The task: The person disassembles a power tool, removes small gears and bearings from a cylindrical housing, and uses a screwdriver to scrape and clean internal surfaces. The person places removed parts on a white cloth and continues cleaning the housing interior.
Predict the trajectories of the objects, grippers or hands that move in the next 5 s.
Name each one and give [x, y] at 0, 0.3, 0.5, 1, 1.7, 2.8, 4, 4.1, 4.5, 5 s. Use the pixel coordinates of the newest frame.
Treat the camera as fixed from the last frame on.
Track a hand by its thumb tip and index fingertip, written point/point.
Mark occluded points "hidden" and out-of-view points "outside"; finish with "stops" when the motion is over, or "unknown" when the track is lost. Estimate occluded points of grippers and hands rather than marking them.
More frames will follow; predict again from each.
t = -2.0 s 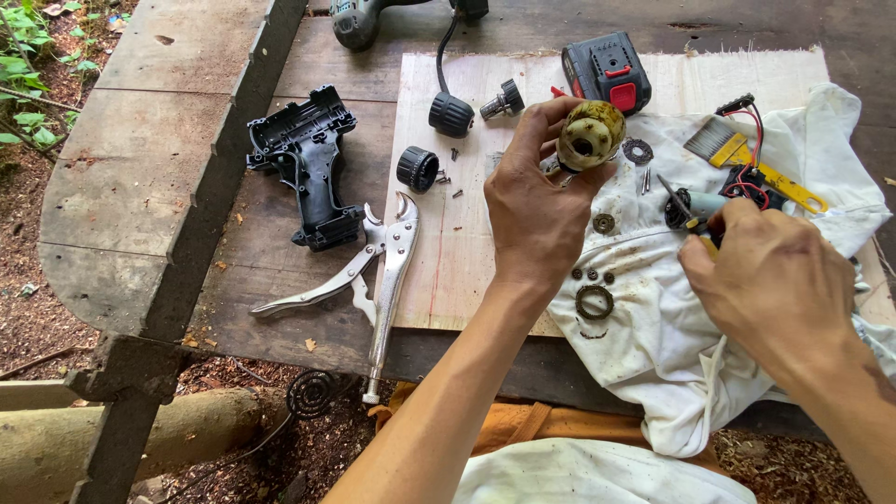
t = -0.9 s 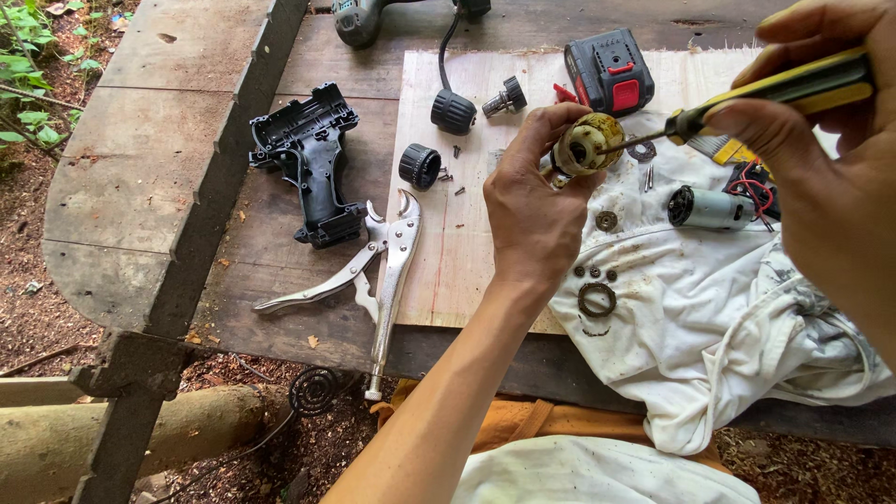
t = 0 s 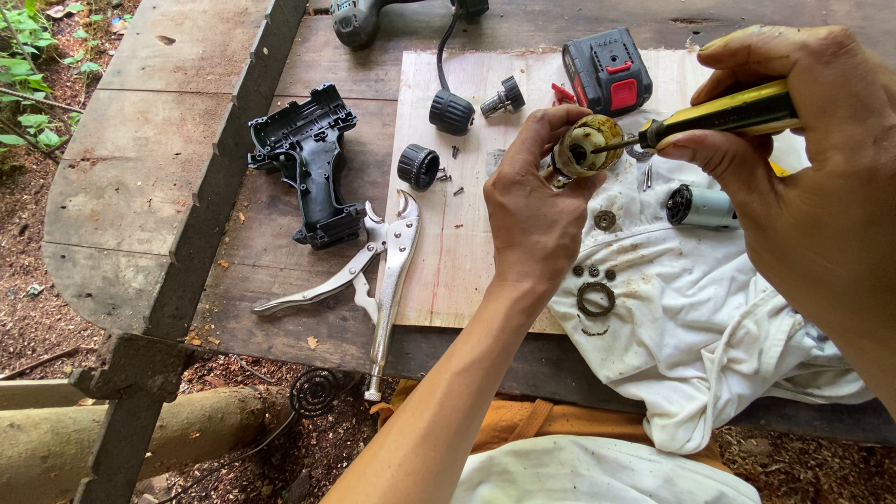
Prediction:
greasy cream cylindrical gearbox housing: [587, 147] [587, 148] [589, 150] [593, 151] [590, 153] [596, 156] stops
yellow and black screwdriver: [700, 120] [700, 118] [698, 117] [685, 128] [703, 135] [695, 132] [693, 140] stops
left hand: [610, 167]/[588, 115] [613, 170]/[589, 116] [614, 170]/[590, 116] [618, 173]/[594, 118] [615, 174]/[592, 122] [620, 176]/[597, 126] stops
right hand: [677, 145]/[735, 85] [690, 145]/[742, 94] [686, 142]/[740, 94] [666, 149]/[715, 92] [682, 145]/[737, 76] [665, 156]/[724, 95] [660, 157]/[713, 95] [664, 158]/[711, 90] [664, 157]/[719, 99] [672, 156]/[717, 92]

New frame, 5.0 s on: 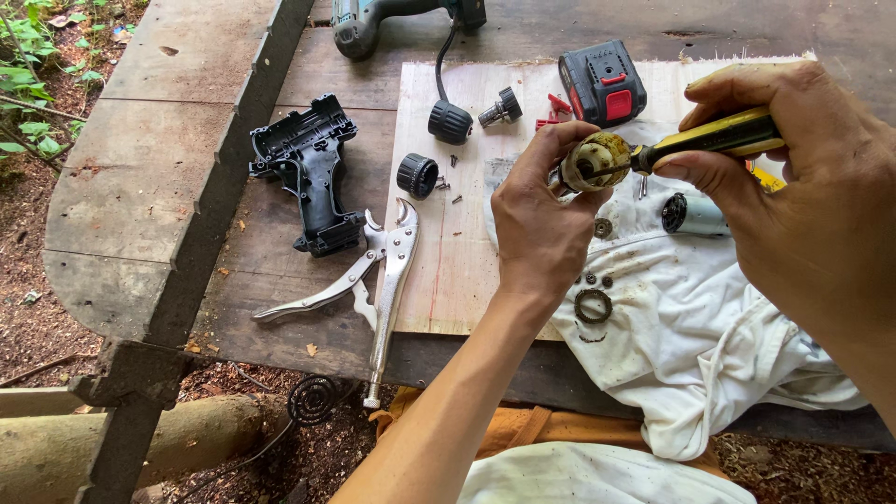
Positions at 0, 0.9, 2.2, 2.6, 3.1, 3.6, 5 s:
yellow and black screwdriver: [686, 146] [703, 138] [694, 140] [688, 143] stops
right hand: [663, 160]/[706, 97] [676, 157]/[731, 88] [664, 154]/[724, 84] [659, 155]/[709, 88] [658, 161]/[709, 101] [662, 159]/[710, 97] [664, 149]/[709, 76]

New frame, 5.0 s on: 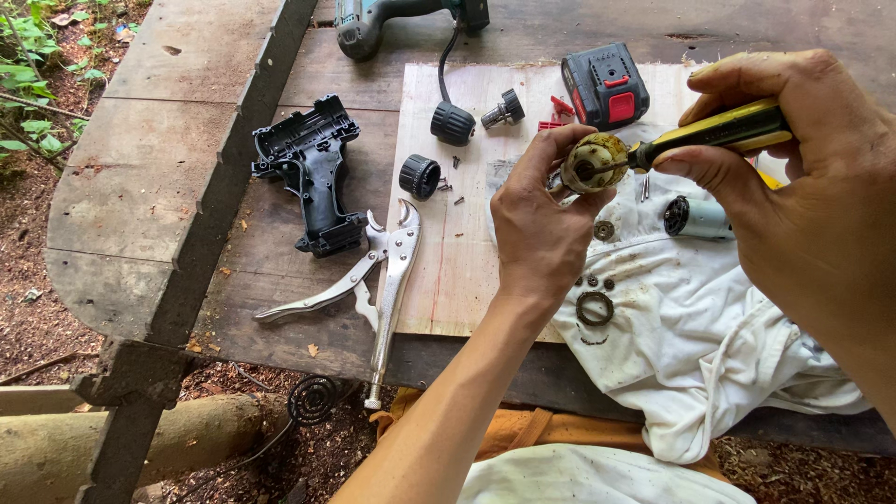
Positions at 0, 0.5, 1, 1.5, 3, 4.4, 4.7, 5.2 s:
right hand: [664, 153]/[709, 81] [663, 159]/[708, 89] [663, 160]/[713, 88] [658, 165]/[706, 110] [657, 164]/[703, 98] [665, 168]/[711, 109] stops

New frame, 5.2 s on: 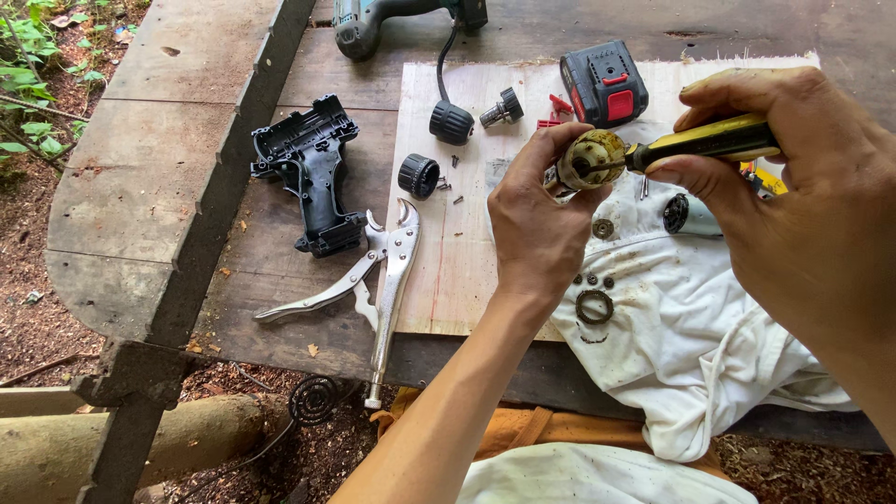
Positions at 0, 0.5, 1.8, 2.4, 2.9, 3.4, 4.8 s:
greasy cream cylindrical gearbox housing: [591, 160] [590, 161] [589, 161] [585, 160] [569, 161] [555, 161] [558, 151]
yellow and black screwdriver: [679, 148] [684, 148] [684, 154] [752, 110] [739, 164] [636, 232] [612, 234]
round metal gear carrier with shaft: hidden hidden hidden hidden [602, 156] [602, 156] [604, 136]
left hand: [612, 180]/[587, 130] [616, 177]/[588, 130] [611, 179]/[587, 133] [606, 182]/[578, 134] [591, 182]/[564, 138] [574, 182]/[550, 139] [579, 166]/[553, 127]
right hand: [654, 165]/[702, 108] [666, 161]/[712, 94] [662, 166]/[708, 102] [749, 121]/[793, 72] [748, 154]/[782, 140] [637, 242]/[663, 230] [595, 149]/[599, 126]

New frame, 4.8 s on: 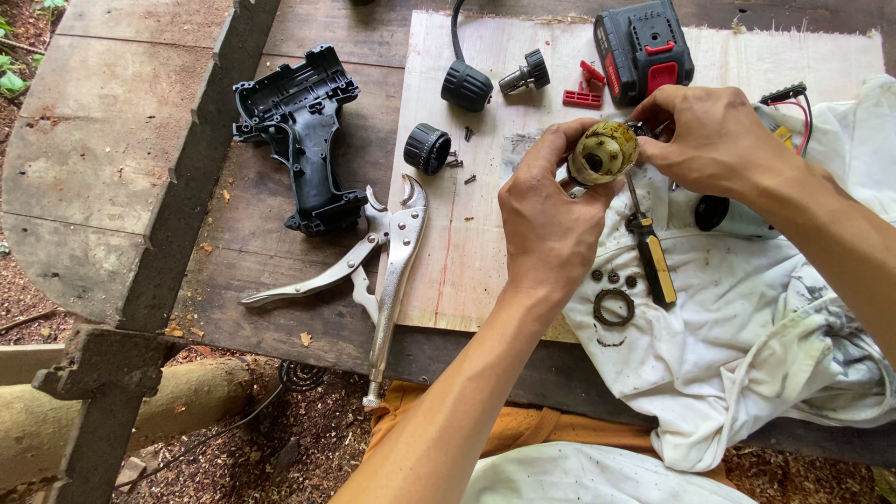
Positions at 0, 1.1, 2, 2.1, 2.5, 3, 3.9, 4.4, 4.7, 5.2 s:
greasy cream cylindrical gearbox housing: [601, 154] [604, 156] [618, 170] [618, 170] [624, 176] [623, 175] [627, 182] [629, 188] stops
round metal gear carrier with shaft: [650, 130] [686, 111] [720, 149] [718, 154] [736, 155] [796, 154] [732, 174] [697, 181] [689, 167] [716, 155]
left hand: [624, 173]/[598, 124] [624, 181]/[602, 127] [637, 189]/[620, 140] [636, 189]/[620, 139] [637, 194]/[619, 142] [638, 195]/[622, 145] [643, 202]/[629, 150] [646, 203]/[630, 153] [641, 208]/[626, 158] [638, 207]/[623, 157]
right hand: [634, 141]/[640, 113] [700, 117]/[694, 96] [737, 154]/[729, 135] [735, 156]/[722, 143] [756, 156]/[719, 150] [803, 162]/[757, 143] [771, 148]/[729, 161] [721, 171]/[697, 169] [717, 156]/[689, 157] [768, 112]/[691, 133]

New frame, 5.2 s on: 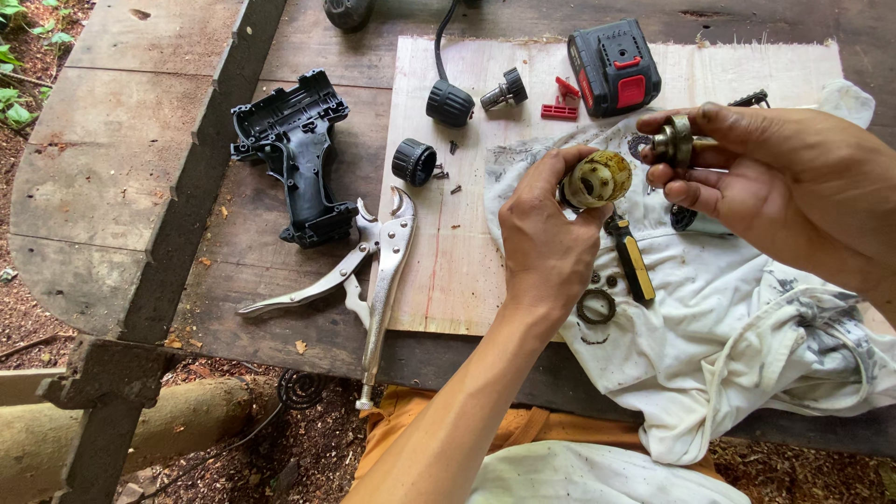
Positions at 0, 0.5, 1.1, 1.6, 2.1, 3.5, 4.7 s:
greasy cream cylindrical gearbox housing: [596, 181] [597, 178] [572, 161] [564, 168] [567, 170] [597, 160] [596, 160]
round metal gear carrier with shaft: [673, 143] [665, 142] [647, 146] [626, 138] [609, 149] [659, 125] [681, 117]
left hand: [611, 197]/[595, 151] [613, 196]/[597, 151] [583, 175]/[570, 138] [575, 180]/[562, 144] [582, 178]/[566, 148] [604, 174]/[591, 136] [602, 176]/[591, 136]
right hand: [718, 107]/[655, 129] [672, 165]/[656, 138] [632, 171]/[648, 133] [611, 160]/[626, 125] [597, 180]/[603, 137] [670, 155]/[659, 123] [700, 131]/[665, 102]

